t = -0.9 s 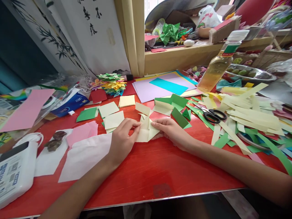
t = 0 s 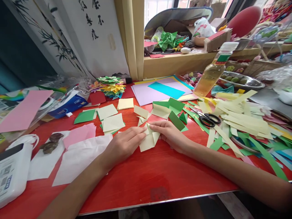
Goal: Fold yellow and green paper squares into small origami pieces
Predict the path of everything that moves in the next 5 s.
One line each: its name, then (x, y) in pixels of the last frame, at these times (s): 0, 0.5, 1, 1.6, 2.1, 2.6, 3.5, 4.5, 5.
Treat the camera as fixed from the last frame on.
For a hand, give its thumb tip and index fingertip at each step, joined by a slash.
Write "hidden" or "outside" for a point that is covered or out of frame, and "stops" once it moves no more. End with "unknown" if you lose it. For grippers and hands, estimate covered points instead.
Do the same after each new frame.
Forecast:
pale yellow origami paper: (149, 138) (148, 136) (148, 135) (148, 135) (147, 136) (146, 147) (145, 136) (145, 132) (146, 133)
left hand: (141, 141)/(149, 137) (141, 139)/(148, 135) (142, 138)/(149, 135) (143, 137)/(149, 134) (143, 137)/(149, 134) (144, 133)/(144, 138) (139, 127)/(139, 132) (139, 127)/(138, 123) (139, 128)/(141, 124)
right hand: (150, 125)/(144, 127) (150, 124)/(144, 126) (151, 124)/(144, 125) (151, 124)/(144, 126) (149, 129)/(145, 128) (145, 139)/(141, 132) (148, 130)/(148, 133) (147, 128)/(143, 132) (150, 125)/(144, 122)

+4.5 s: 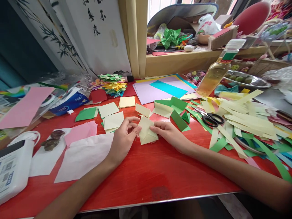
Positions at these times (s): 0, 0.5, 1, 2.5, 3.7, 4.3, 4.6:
pale yellow origami paper: (147, 131) (148, 132) (150, 134) (153, 140) (151, 137) (150, 144) (148, 143)
left hand: (141, 126)/(140, 122) (141, 127)/(143, 123) (142, 129)/(147, 126) (142, 138)/(151, 129) (145, 131)/(148, 128) (147, 131)/(148, 135) (145, 130)/(145, 134)
right hand: (149, 127)/(145, 131) (152, 124)/(146, 120) (155, 123)/(147, 122) (151, 126)/(149, 134) (152, 124)/(146, 130) (147, 134)/(152, 142) (146, 137)/(159, 140)

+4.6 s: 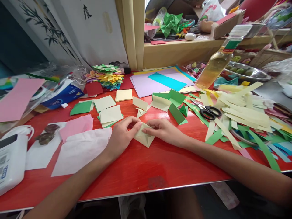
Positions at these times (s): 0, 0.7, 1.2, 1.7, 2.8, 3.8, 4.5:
pale yellow origami paper: (145, 136) (148, 126) (144, 121) (145, 121) (144, 129) (143, 124) (144, 120)
left hand: (142, 123)/(142, 127) (141, 121)/(143, 125) (140, 120)/(141, 119) (136, 120)/(141, 118) (142, 123)/(143, 124) (141, 122)/(143, 125) (139, 121)/(140, 118)
right hand: (143, 130)/(156, 133) (146, 120)/(148, 126) (147, 120)/(141, 117) (151, 118)/(148, 119) (144, 122)/(147, 125) (145, 121)/(144, 127) (149, 118)/(148, 116)

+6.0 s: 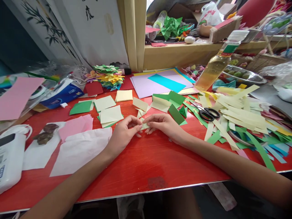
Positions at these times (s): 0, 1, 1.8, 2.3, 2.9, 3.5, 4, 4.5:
pale yellow origami paper: (144, 125) (144, 124) (145, 124) (147, 125) (140, 121) (141, 121) (142, 121) (144, 123)
left hand: (144, 125)/(142, 125) (145, 127)/(147, 122) (146, 129)/(151, 115) (147, 129)/(151, 115) (141, 121)/(144, 118) (142, 124)/(145, 117) (137, 122)/(140, 132) (140, 121)/(140, 128)
right hand: (147, 124)/(143, 123) (145, 123)/(146, 129) (146, 123)/(144, 129) (148, 122)/(150, 131) (148, 118)/(143, 121) (145, 123)/(145, 131) (144, 124)/(145, 132) (143, 125)/(146, 133)

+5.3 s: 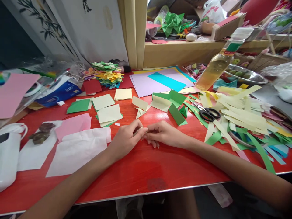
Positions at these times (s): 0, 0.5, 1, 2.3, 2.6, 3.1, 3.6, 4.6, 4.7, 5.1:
pale yellow origami paper: (140, 125) (138, 127) (142, 113) (139, 118) stops
creased pale yellow paper square: (140, 103) (140, 103) (140, 103) (146, 104) (153, 89) (145, 125) (146, 130) (150, 133) stops
left hand: (145, 128)/(141, 135) (140, 125)/(140, 132) (128, 117)/(132, 115) (137, 105)/(146, 102) (140, 98)/(149, 100) (137, 121)/(137, 114) (134, 124)/(138, 123) (139, 134)/(147, 131) stops
right hand: (143, 135)/(145, 142) (142, 130)/(147, 139) (146, 119)/(148, 126) (154, 110)/(152, 118) (162, 100)/(152, 109) (148, 121)/(142, 117) (148, 119)/(141, 121) (149, 120)/(147, 127) (148, 120)/(147, 127) (147, 124)/(145, 127)

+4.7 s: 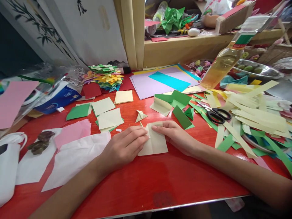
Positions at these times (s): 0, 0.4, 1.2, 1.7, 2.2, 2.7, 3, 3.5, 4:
creased pale yellow paper square: (154, 139) (154, 138) (154, 149) (152, 146) (154, 145) (155, 141) (156, 139) (150, 141) (148, 143)
left hand: (143, 142)/(151, 140) (143, 142)/(151, 138) (146, 137)/(148, 131) (146, 134)/(145, 127) (147, 136)/(147, 127) (146, 132)/(145, 132) (145, 132)/(146, 137) (141, 128)/(142, 130) (143, 129)/(143, 130)
right hand: (152, 126)/(151, 134) (151, 130)/(148, 134) (149, 142)/(141, 124) (149, 132)/(150, 139) (149, 132)/(152, 138) (151, 128)/(154, 133) (154, 125)/(148, 122) (154, 129)/(142, 124) (150, 133)/(142, 121)

